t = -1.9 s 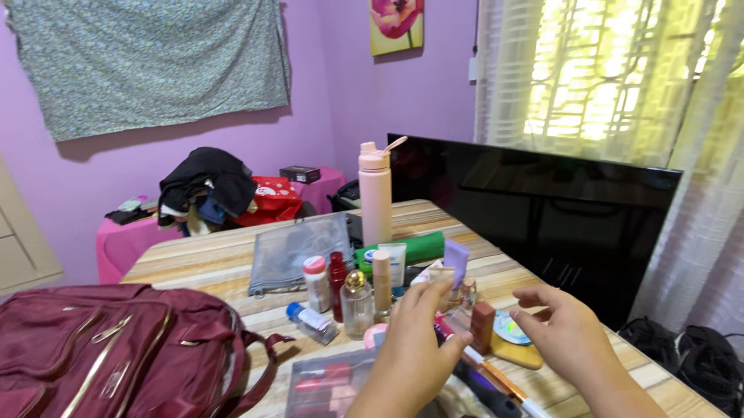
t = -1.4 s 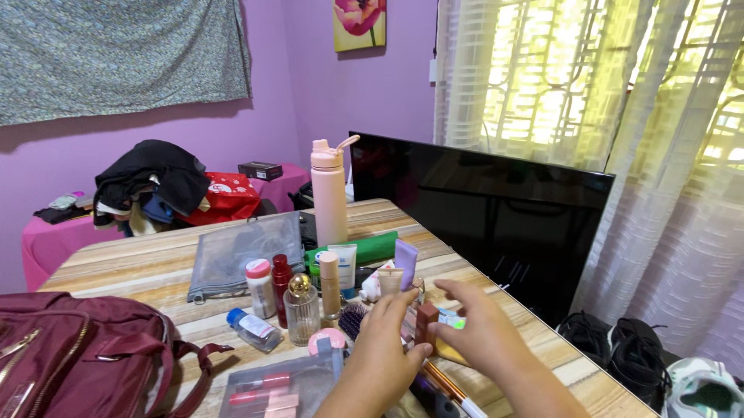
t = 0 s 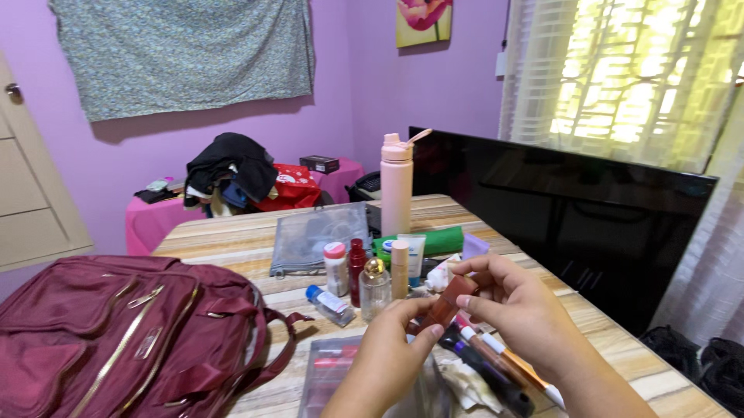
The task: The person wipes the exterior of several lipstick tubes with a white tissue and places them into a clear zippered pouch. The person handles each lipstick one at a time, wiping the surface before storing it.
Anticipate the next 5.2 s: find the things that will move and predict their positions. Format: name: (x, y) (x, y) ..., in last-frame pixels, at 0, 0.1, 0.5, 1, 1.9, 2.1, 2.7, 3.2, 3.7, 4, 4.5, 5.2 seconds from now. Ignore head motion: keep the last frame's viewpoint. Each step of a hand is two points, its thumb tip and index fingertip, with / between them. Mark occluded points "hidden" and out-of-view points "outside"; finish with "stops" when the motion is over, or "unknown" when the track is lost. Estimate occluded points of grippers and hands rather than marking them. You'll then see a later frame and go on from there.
reddish-brown square lipstick tube: (446, 305) (439, 307) (402, 327) (393, 328) (374, 328) (375, 332) (368, 329) (387, 344) (359, 326) (382, 339) (360, 326) (370, 331)
crumpled white tissue: (470, 384) (470, 384) (470, 384) (459, 375) (384, 326) (387, 330) (369, 343) (397, 322) (365, 346) (389, 324) (372, 342) (388, 331)
left hand: (442, 330)/(436, 304) (433, 336)/(428, 316) (403, 350)/(390, 344) (394, 347)/(388, 346) (365, 336)/(377, 333) (368, 342)/(380, 339) (357, 339)/(369, 327) (376, 354)/(387, 342) (353, 337)/(356, 322) (370, 350)/(379, 334) (352, 337)/(355, 320) (363, 345)/(370, 327)
right hand: (462, 300)/(453, 274) (452, 299)/(443, 277) (430, 351)/(442, 332) (453, 391)/(465, 378) (394, 337)/(391, 318) (396, 344)/(392, 326) (385, 361)/(374, 341) (407, 338)/(401, 320) (387, 369)/(370, 353) (400, 342)/(393, 324) (389, 362)/(378, 348) (401, 355)/(391, 338)

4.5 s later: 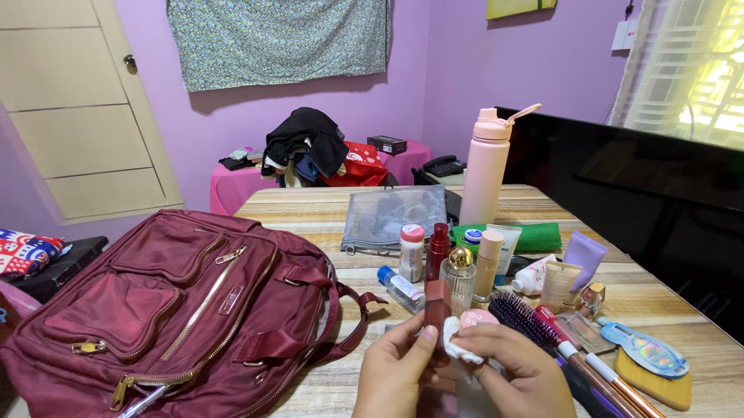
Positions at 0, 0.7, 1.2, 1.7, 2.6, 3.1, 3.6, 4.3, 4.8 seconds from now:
reddish-brown square lipstick tube: (437, 319) (450, 327) (467, 341) (443, 322) (448, 332) (468, 348) (454, 329) (470, 346) (457, 336)
crumpled white tissue: (458, 341) (475, 332) (495, 321) (467, 342) (472, 334) (495, 327) (469, 340) (494, 325) (477, 332)
left hand: (432, 331)/(434, 313) (446, 343)/(451, 324) (459, 358)/(466, 335) (442, 336)/(443, 314) (458, 353)/(442, 322) (473, 378)/(459, 342) (449, 341)/(459, 326) (462, 362)/(467, 339) (448, 347)/(455, 325)
right hand: (473, 366)/(462, 348) (486, 360)/(475, 339) (503, 343)/(496, 324) (484, 369)/(469, 350) (485, 359)/(473, 339) (504, 341)/(497, 324) (481, 363)/(471, 344) (500, 339)/(495, 320) (487, 355)/(478, 335)

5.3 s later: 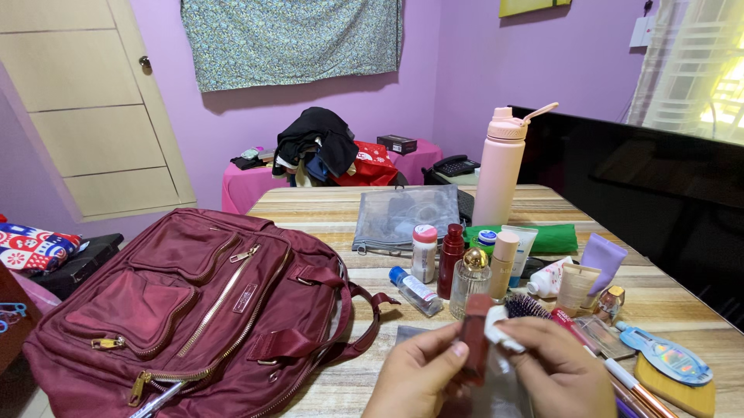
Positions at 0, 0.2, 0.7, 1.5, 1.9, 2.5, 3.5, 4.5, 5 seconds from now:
reddish-brown square lipstick tube: (474, 338) (453, 327) (490, 354) (457, 321) (486, 346) (453, 322) (473, 343) (480, 343) (455, 325)
crumpled white tissue: (501, 330) (476, 349) (524, 324) (477, 341) (513, 325) (475, 348) (497, 336) (502, 332) (478, 349)
left hand: (463, 344)/(472, 324) (445, 332)/(449, 312) (475, 367)/(489, 343) (456, 342)/(456, 316) (473, 364)/(485, 344) (450, 337)/(456, 315) (473, 361)/(481, 343) (473, 358)/(483, 339) (455, 344)/(462, 323)
right hand: (513, 352)/(501, 331) (496, 377)/(478, 355) (530, 338)/(527, 317) (488, 364)/(479, 346) (520, 340)/(516, 323) (490, 373)/(478, 351) (506, 351)/(499, 334) (511, 346)/(504, 331) (491, 368)/(481, 352)

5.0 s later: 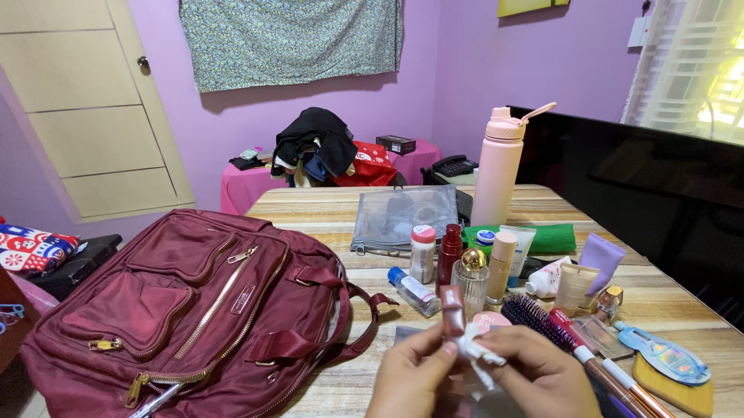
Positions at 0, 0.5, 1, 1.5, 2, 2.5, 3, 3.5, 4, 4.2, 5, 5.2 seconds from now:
reddish-brown square lipstick tube: (453, 325) (486, 352) (471, 338) (463, 327) (461, 321) (458, 316) (458, 323) (471, 333) (482, 349) (474, 344) (464, 339) (463, 338)
crumpled white tissue: (477, 349) (517, 328) (496, 341) (489, 343) (488, 342) (489, 343) (483, 347) (492, 339) (512, 330) stops
left hand: (454, 345)/(461, 323) (472, 367)/(485, 345) (466, 354)/(474, 329) (461, 350)/(465, 319) (456, 345)/(458, 313) (453, 342)/(453, 310) (457, 349)/(453, 316) (469, 357)/(469, 329) (480, 379)/(474, 340) (478, 367)/(469, 324) (464, 358)/(450, 315) (462, 361)/(450, 319)
right hand: (490, 368)/(480, 352) (524, 342)/(517, 327) (504, 357)/(498, 339) (502, 360)/(493, 342) (498, 362)/(489, 346) (498, 364)/(490, 347) (494, 365)/(486, 352) (503, 353)/(494, 337) (521, 344)/(515, 327) (516, 352)/(506, 330) (518, 342)/(513, 327) (518, 347)/(512, 327)

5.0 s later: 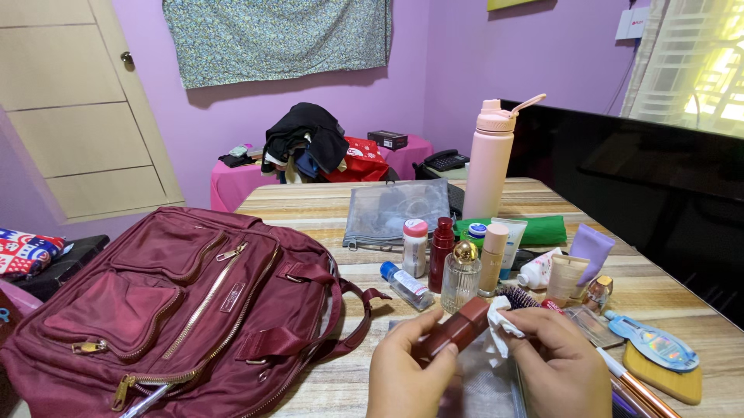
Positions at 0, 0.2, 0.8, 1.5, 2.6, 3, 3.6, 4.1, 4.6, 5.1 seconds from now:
reddish-brown square lipstick tube: (453, 332) (453, 331) (469, 351) (463, 339) (478, 337) (472, 324) (464, 331) (468, 337) (447, 341) (450, 341)
crumpled white tissue: (501, 326) (498, 326) (490, 321) (499, 323) (513, 317) (513, 328) (512, 318) (509, 317) (481, 325) (481, 326)
left hand: (453, 350)/(440, 309) (451, 354)/(440, 313) (466, 369)/(471, 334) (458, 363)/(447, 322) (461, 346)/(456, 323) (449, 333)/(450, 320) (447, 338)/(441, 322) (453, 346)/(446, 326) (460, 357)/(443, 321) (464, 360)/(440, 310)
right hand: (507, 334)/(502, 319) (507, 339)/(501, 319) (503, 342)/(489, 321) (509, 332)/(501, 321) (534, 327)/(528, 304) (534, 324)/(529, 302) (522, 331)/(515, 308) (521, 328)/(513, 307) (506, 352)/(485, 330) (507, 355)/(484, 335)

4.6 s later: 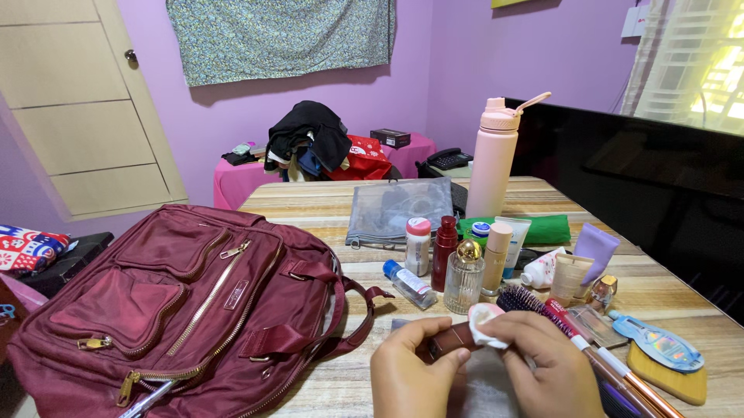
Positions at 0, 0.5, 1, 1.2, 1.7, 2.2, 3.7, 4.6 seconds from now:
reddish-brown square lipstick tube: (451, 340) (454, 341) (464, 336) (453, 343) (462, 337) (457, 334) (467, 331) (464, 339)
crumpled white tissue: (485, 325) (485, 326) (492, 322) (476, 329) (491, 324) (490, 324) (500, 322) (486, 326)
left hand: (463, 357)/(447, 321) (468, 360)/(444, 309) (465, 357)/(449, 314) (464, 363)/(440, 302) (466, 361)/(438, 297) (463, 352)/(439, 300) (464, 342)/(451, 317) (478, 354)/(463, 323)

